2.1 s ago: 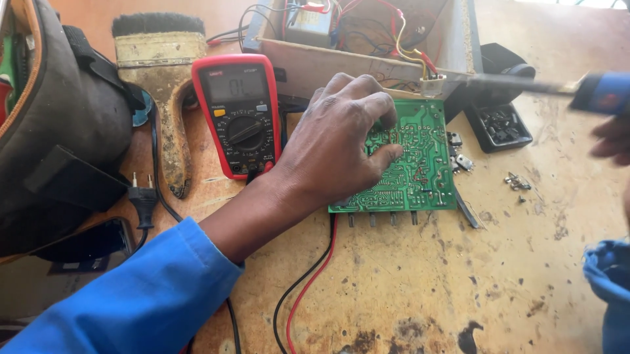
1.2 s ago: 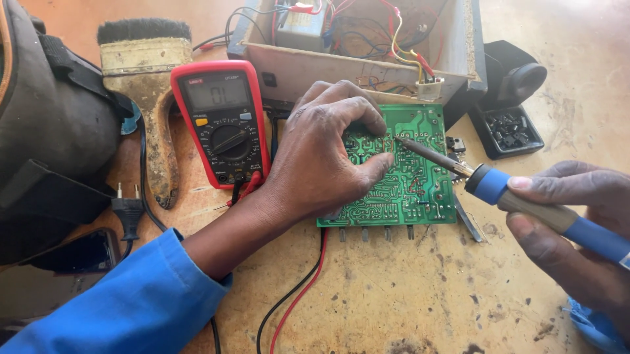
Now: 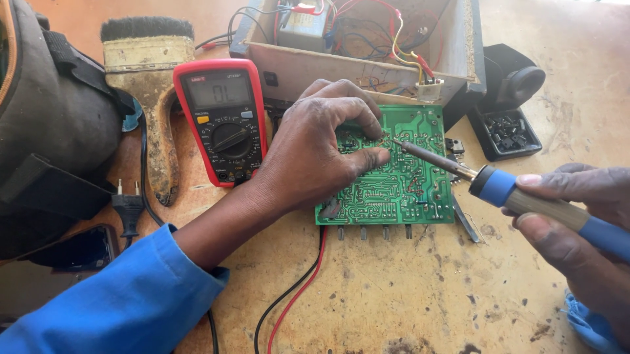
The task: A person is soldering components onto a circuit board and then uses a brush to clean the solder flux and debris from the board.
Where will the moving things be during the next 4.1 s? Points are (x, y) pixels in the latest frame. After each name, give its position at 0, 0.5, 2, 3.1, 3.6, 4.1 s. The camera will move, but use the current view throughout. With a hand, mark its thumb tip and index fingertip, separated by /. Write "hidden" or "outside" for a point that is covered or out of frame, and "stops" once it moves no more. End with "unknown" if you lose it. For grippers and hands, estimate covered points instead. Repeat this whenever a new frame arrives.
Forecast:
blue-handled soldering iron: (502, 191) (502, 182) (501, 177) (530, 145) (580, 126) outside
green circuit board: (390, 169) (390, 169) (387, 186) stops
left hand: (388, 158)/(376, 143) (380, 136)/(372, 141) (374, 171)/(369, 170) (321, 86)/(322, 91) (362, 97)/(349, 106) (481, 112)/(545, 88)
right hand: (530, 222)/(533, 185) (528, 211)/(533, 170) (536, 207)/(526, 169) (568, 179)/(556, 139) (624, 161)/(611, 125) outside

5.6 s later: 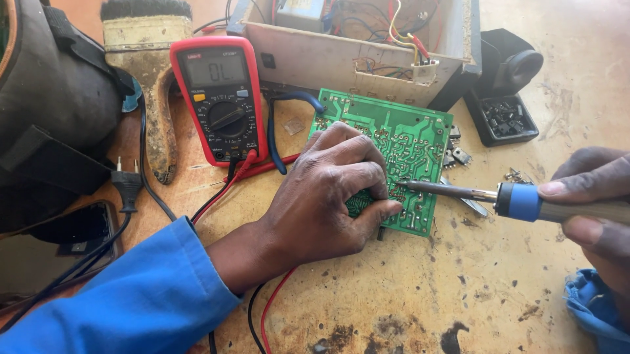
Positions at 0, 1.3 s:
blue-handled soldering iron: (527, 203) (533, 216)
right hand: (569, 225)/(548, 194) (573, 247)/(556, 219)

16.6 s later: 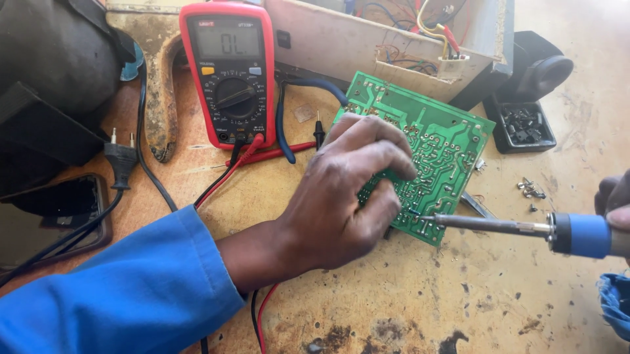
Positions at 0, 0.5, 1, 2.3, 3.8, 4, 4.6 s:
blue-handled soldering iron: hidden (597, 207) (600, 199) (543, 179) outside outside outside
green circuit board: (415, 157) (416, 164) (416, 164) (413, 164) (401, 117) (401, 139) (425, 140)
left hand: (387, 190)/(406, 182) (421, 259)/(401, 269) (432, 294)/(420, 289) (400, 254)/(368, 129) (284, 93)/(415, 106) (297, 102)/(431, 138) (401, 245)/(412, 74)

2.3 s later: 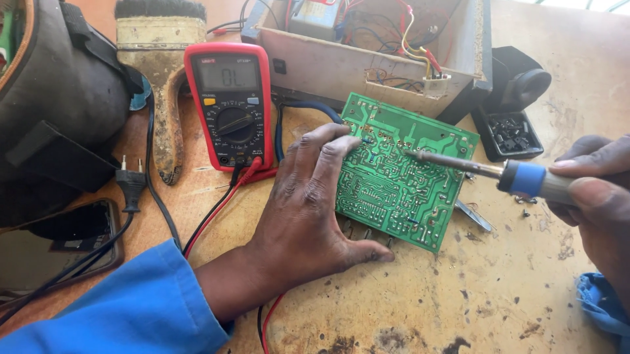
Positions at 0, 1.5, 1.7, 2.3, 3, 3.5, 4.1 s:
blue-handled soldering iron: (530, 181) outside (626, 118) (604, 125) (559, 109) (602, 97) (533, 155)
green circuit board: (402, 172) (383, 131) (386, 151) (406, 151) (427, 219) (429, 207) (414, 179)
left hand: (396, 259)/(358, 142) (278, 115)/(397, 120) (290, 122)/(415, 148) (390, 248)/(392, 92) (373, 324)/(423, 154) (378, 305)/(452, 166) (406, 324)/(402, 281)
right hand: (579, 184)/(561, 174) (593, 194)/(615, 169) (548, 191)/(602, 151) (541, 210)/(587, 160) (471, 189)/(528, 133) (504, 171)/(567, 126) (461, 280)/(521, 200)

